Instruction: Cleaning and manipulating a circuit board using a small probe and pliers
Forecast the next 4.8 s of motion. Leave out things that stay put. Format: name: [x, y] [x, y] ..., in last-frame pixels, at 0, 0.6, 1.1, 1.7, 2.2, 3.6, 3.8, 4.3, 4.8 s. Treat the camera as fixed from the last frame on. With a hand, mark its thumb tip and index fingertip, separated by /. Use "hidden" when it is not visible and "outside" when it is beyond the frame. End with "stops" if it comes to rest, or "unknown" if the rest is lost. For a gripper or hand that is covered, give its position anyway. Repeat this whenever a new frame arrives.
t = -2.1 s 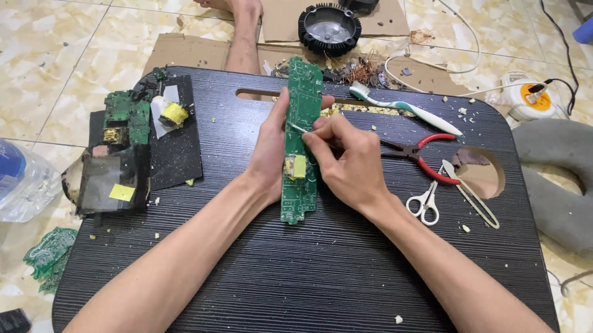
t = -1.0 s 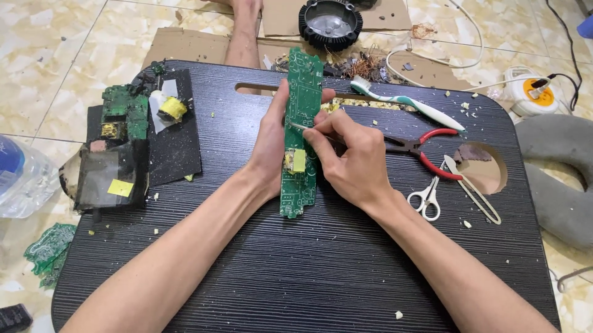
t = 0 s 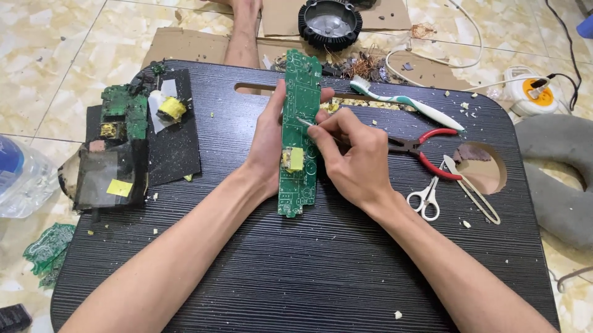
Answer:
metal tweezers (probe): [309, 125] [341, 121] [325, 120] [323, 120] [324, 121] [355, 148] stops
red-handled needle-nose pliers: [415, 147] [415, 147] [415, 147] [415, 147] [415, 147] [384, 123] [380, 120] [362, 132] [360, 133]
left hand: [278, 81]/[330, 92] [265, 78]/[322, 77] [280, 78]/[335, 86] [287, 80]/[343, 90] [291, 80]/[346, 95] [295, 96]/[335, 103] [297, 92]/[329, 91] [338, 133]/[334, 119] [337, 130]/[332, 100]
right hand: [310, 126]/[317, 132] [332, 120]/[342, 123] [329, 126]/[334, 123] [330, 130]/[335, 126] [329, 129]/[332, 134] [380, 127]/[383, 113] [379, 122]/[375, 102] [345, 134]/[352, 124] [349, 143]/[357, 120]

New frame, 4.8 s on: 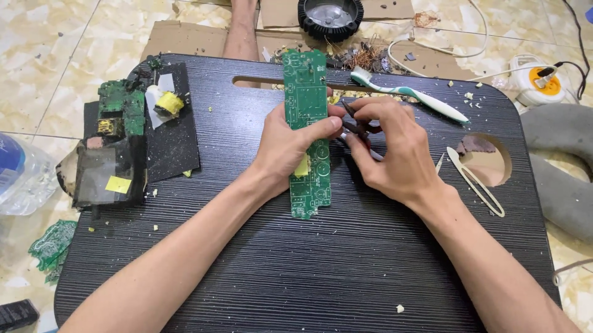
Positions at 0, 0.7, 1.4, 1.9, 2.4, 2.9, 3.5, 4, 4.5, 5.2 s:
red-handled needle-nose pliers: [359, 128] [360, 115] [350, 120] [352, 125] [356, 123] [355, 125] [358, 124] [362, 121] stops
left hand: [337, 125]/[332, 95] [328, 117]/[326, 103] [335, 129]/[331, 105] [339, 127]/[336, 110] [338, 128]/[334, 108] [338, 124]/[337, 100] [341, 119]/[335, 101] [341, 119]/[335, 97] [344, 119]/[340, 94] [345, 117]/[341, 98]
right hand: [349, 139]/[357, 115] [359, 125]/[357, 96] [336, 123]/[352, 108] [342, 129]/[353, 118] [343, 126]/[358, 115] [340, 130]/[355, 120] [340, 123]/[358, 112] [344, 123]/[376, 132] [345, 125]/[360, 116] [348, 122]/[363, 116]

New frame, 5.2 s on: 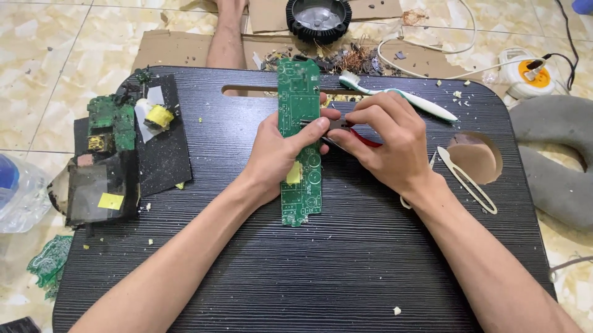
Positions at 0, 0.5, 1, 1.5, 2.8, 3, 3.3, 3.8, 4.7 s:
long green circuit board with yellow transformer: [300, 142] [299, 139] [298, 140] [296, 142] [293, 147] [293, 149] [295, 139] [292, 153] [294, 151]
red-handled needle-nose pliers: [345, 127] [344, 127] [347, 128] [336, 127] [328, 129] [327, 131] [324, 127] [327, 134] [329, 131]
left hand: [328, 121]/[325, 101] [330, 114]/[329, 102] [325, 116]/[323, 99] [264, 88]/[323, 93] [267, 92]/[321, 96] [275, 93]/[324, 103] [272, 84]/[326, 96] [277, 93]/[326, 106] [278, 92]/[326, 104]
right hand: [333, 125]/[348, 118] [332, 126]/[347, 125] [329, 126]/[341, 124] [326, 130]/[341, 122] [320, 132]/[337, 125] [325, 134]/[338, 127] [328, 128]/[343, 130] [328, 135]/[339, 128] [327, 131]/[339, 127]

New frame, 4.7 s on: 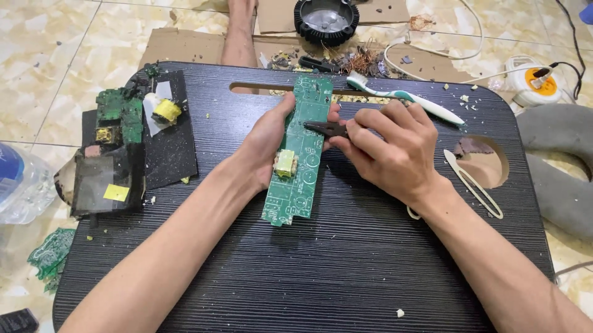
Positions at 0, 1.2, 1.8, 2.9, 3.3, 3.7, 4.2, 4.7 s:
long green circuit board with yellow transformer: [300, 150] [304, 135] [300, 146] [307, 137] [302, 147] [306, 140] [297, 138] [298, 141]
red-handled needle-nose pliers: [337, 130] [333, 122] [338, 127] [335, 127] [338, 132] [342, 126] [363, 113] [342, 124]
left hand: [287, 90]/[333, 104] [280, 78]/[335, 90] [291, 86]/[340, 98] [283, 77]/[338, 93] [289, 89]/[339, 100] [284, 80]/[339, 94] [267, 82]/[321, 84] [274, 80]/[324, 89]
right hand: [334, 130]/[347, 126] [338, 128]/[350, 137] [337, 130]/[348, 126] [342, 131]/[354, 140] [339, 136]/[350, 133] [342, 129]/[356, 134] [361, 114]/[376, 112] [335, 126]/[348, 118]

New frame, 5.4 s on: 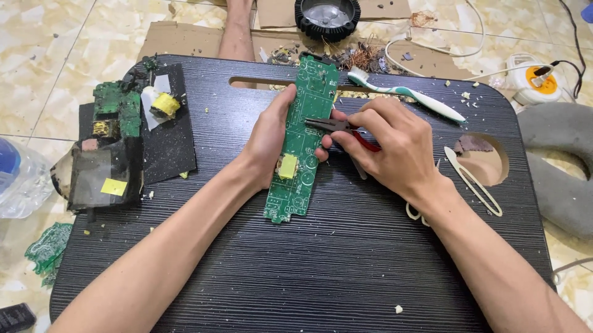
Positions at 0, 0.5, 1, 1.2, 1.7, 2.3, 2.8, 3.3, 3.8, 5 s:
left hand: [290, 81]/[337, 107] [291, 82]/[336, 101] [289, 89]/[332, 97] [291, 87]/[334, 94] [290, 81]/[335, 92] [291, 83]/[334, 92] [295, 86]/[336, 99] [292, 88]/[334, 99] [291, 82]/[335, 95] [295, 91]/[339, 101]
right hand: [338, 128]/[352, 121] [334, 129]/[349, 134] [332, 128]/[350, 127] [336, 128]/[348, 121] [340, 131]/[353, 129] [336, 129]/[350, 126] [339, 130]/[352, 134] [337, 133]/[345, 126] [341, 133]/[350, 136] [333, 135]/[344, 128]

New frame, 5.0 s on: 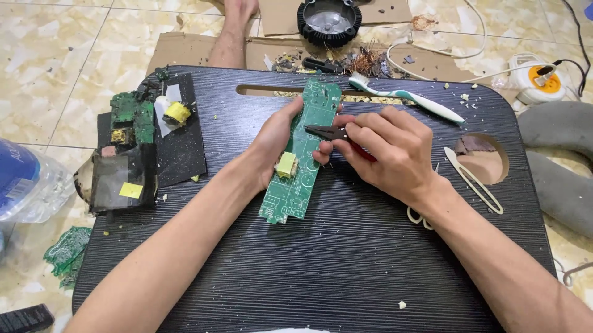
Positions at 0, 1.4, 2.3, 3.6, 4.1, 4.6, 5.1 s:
red-handled needle-nose pliers: [339, 133] [344, 132] [340, 136] [334, 132] [346, 133] [368, 113] [363, 115]
left hand: [297, 95]/[340, 103] [296, 95]/[340, 105] [288, 88]/[333, 101] [292, 85]/[335, 102] [292, 86]/[336, 100] [279, 90]/[324, 90] [278, 91]/[322, 91]
right hand: [335, 136]/[345, 130] [336, 135]/[349, 134] [335, 139]/[349, 140] [337, 138]/[349, 144] [341, 137]/[354, 131] [360, 114]/[374, 113] [354, 114]/[384, 134]

